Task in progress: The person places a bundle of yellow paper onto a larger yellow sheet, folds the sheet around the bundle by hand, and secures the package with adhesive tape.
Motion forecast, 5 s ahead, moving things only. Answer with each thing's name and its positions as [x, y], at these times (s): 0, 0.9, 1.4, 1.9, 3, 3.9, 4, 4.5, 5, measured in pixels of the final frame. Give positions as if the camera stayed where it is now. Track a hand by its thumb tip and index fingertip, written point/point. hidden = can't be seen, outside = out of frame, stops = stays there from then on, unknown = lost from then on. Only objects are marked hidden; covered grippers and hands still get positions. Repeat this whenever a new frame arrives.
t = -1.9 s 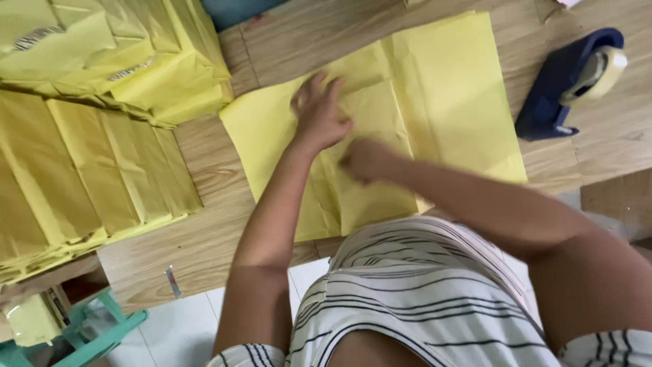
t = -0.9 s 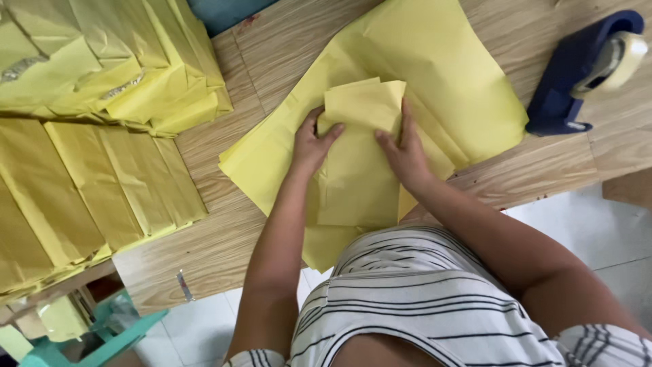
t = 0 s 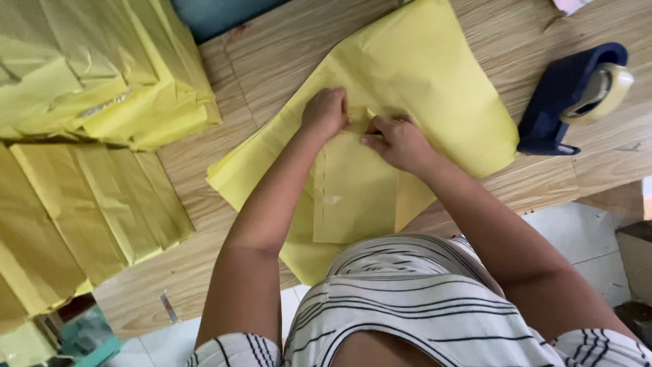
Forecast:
yellow wrapped package: [356, 183] [357, 188] [351, 191] [350, 191] [350, 191] [303, 209] [269, 217] [261, 221] outside
dark blue tape dispenser: [570, 99] [570, 99] [521, 23] [496, 20] stops
left hand: [349, 123]/[342, 106] [351, 142]/[347, 136] [346, 148]/[341, 139] [345, 147]/[340, 138] [343, 131]/[346, 135] [272, 179]/[251, 159] [268, 195]/[245, 177] [246, 272]/[219, 255] outside
right hand: [363, 139]/[374, 128] [540, 131]/[597, 133] [515, 73]/[535, 65] [548, 69]/[550, 69] [352, 136]/[349, 147] [346, 181]/[346, 174] [336, 185]/[335, 179] [299, 187]/[296, 177] outside

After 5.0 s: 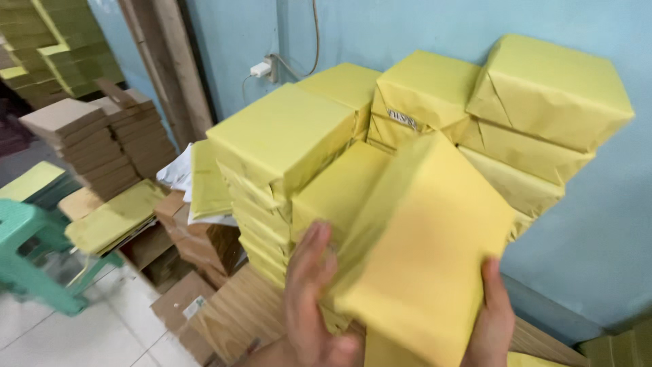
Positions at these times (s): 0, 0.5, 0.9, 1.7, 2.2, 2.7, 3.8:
yellow wrapped package: [423, 250] [351, 183] [353, 184] hidden hidden hidden hidden
pile of large yellow sheets: [530, 361] [530, 361] [530, 361] outside outside stops
large yellow wrapping sheet: [530, 361] [530, 361] [530, 361] outside outside stops
left hand: [353, 331]/[347, 263] [352, 267]/[342, 226] [362, 292]/[347, 245] outside [573, 357]/[545, 339] outside outside
right hand: [484, 269]/[459, 265] [387, 183]/[368, 173] [395, 255]/[393, 243] outside outside outside outside

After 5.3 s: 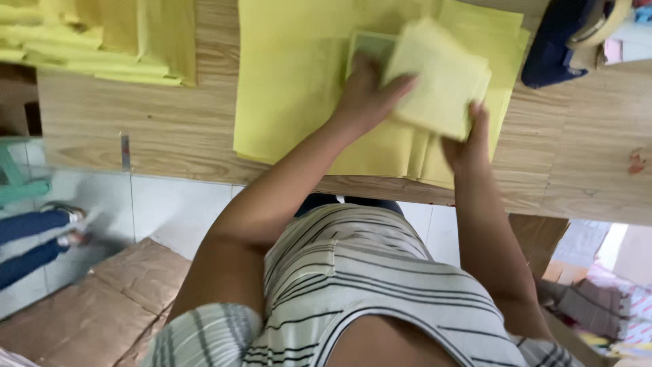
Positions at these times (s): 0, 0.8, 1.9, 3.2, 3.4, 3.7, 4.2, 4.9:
large yellow wrapping sheet: [362, 97] [362, 97] [362, 97] [362, 97] [365, 97] [370, 91] [387, 82] [385, 91]
bundle of printed yellow paper: [436, 80] [374, 129] [379, 124] [371, 122] stops
left hand: [409, 83]/[381, 69] [345, 156]/[329, 101] [345, 82]/[329, 66] [342, 150]/[334, 99] [337, 146]/[333, 98] [349, 136]/[320, 83] [375, 96]/[362, 107] [448, 205]/[458, 183]
right hand: [463, 102]/[449, 85] [383, 165]/[415, 124] [423, 99]/[437, 85] [451, 171]/[481, 165] [451, 172]/[474, 159] [448, 150]/[495, 145] [374, 164]/[368, 148] [378, 132]/[385, 56]

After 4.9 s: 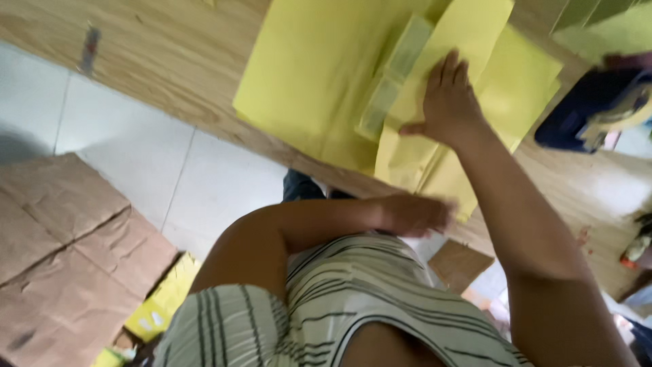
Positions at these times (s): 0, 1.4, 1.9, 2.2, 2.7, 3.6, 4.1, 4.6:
large yellow wrapping sheet: [418, 97] [437, 76] [447, 78] [441, 87] [439, 84] [439, 91] [437, 82] [430, 82]
left hand: [434, 229]/[451, 212] [443, 132]/[454, 80] [442, 125]/[432, 136] [426, 134]/[461, 110] [425, 143]/[462, 97] [410, 73]/[410, 24] [466, 13]/[452, 9] outside
right hand: [402, 137]/[441, 63] [410, 141]/[438, 86] [414, 164]/[413, 146] [628, 158]/[607, 154] [506, 134]/[509, 138] [460, 102]/[486, 88] [495, 15]/[490, 19] [493, 11]/[508, 6]

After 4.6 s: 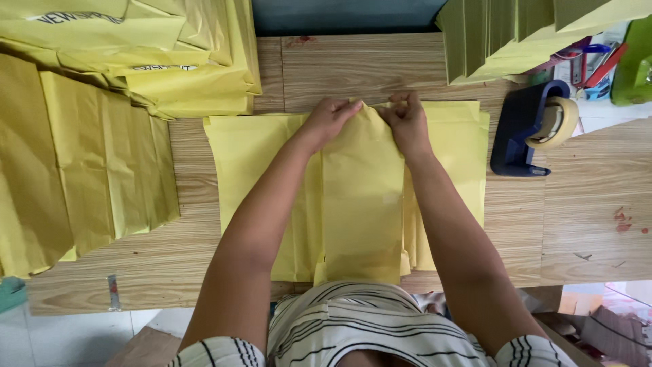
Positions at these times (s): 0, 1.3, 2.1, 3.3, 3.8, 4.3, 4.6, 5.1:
pile of large yellow sheets: [311, 199] [311, 199] [311, 199] [311, 199] [311, 199] [311, 199] [311, 199] [431, 203]
large yellow wrapping sheet: [363, 194] [361, 206] [369, 217] [366, 218] [365, 227] [363, 222] [363, 215] [387, 221]
left hand: [358, 106]/[346, 125] [351, 118]/[349, 99] [365, 161]/[358, 152] [358, 171]/[363, 162] [358, 169]/[362, 155] [351, 172]/[371, 153] [348, 161]/[358, 142] [412, 195]/[387, 177]
right hand: [386, 108]/[395, 98] [360, 154]/[365, 142] [376, 162]/[378, 155] [370, 152]/[368, 161] [392, 147]/[383, 155] [371, 154]/[366, 166] [368, 183]/[365, 178] [330, 253]/[332, 243]

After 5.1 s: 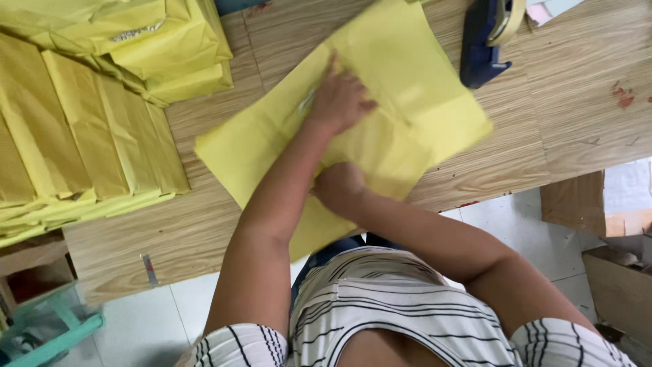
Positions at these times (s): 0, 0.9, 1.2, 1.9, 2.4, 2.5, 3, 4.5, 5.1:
pile of large yellow sheets: [382, 87] [324, 65] stops
large yellow wrapping sheet: [369, 145] [347, 154] [347, 163] [347, 170] [350, 167] [351, 168] [348, 166] [269, 181] [205, 201]
left hand: [381, 108]/[358, 103] [328, 106]/[324, 103] [329, 119]/[323, 109] [335, 124]/[329, 123] [330, 127]/[329, 129] [331, 127]/[329, 128] [337, 126]/[332, 99] [279, 186]/[234, 175] [141, 293]/[108, 234]
right hand: [324, 190]/[327, 184] [348, 104]/[364, 75] [349, 105]/[355, 90] [345, 127]/[348, 117] [517, 50]/[504, 57] [513, 60]/[510, 66] [353, 103]/[348, 105] [318, 168]/[323, 156] [255, 142]/[231, 146]

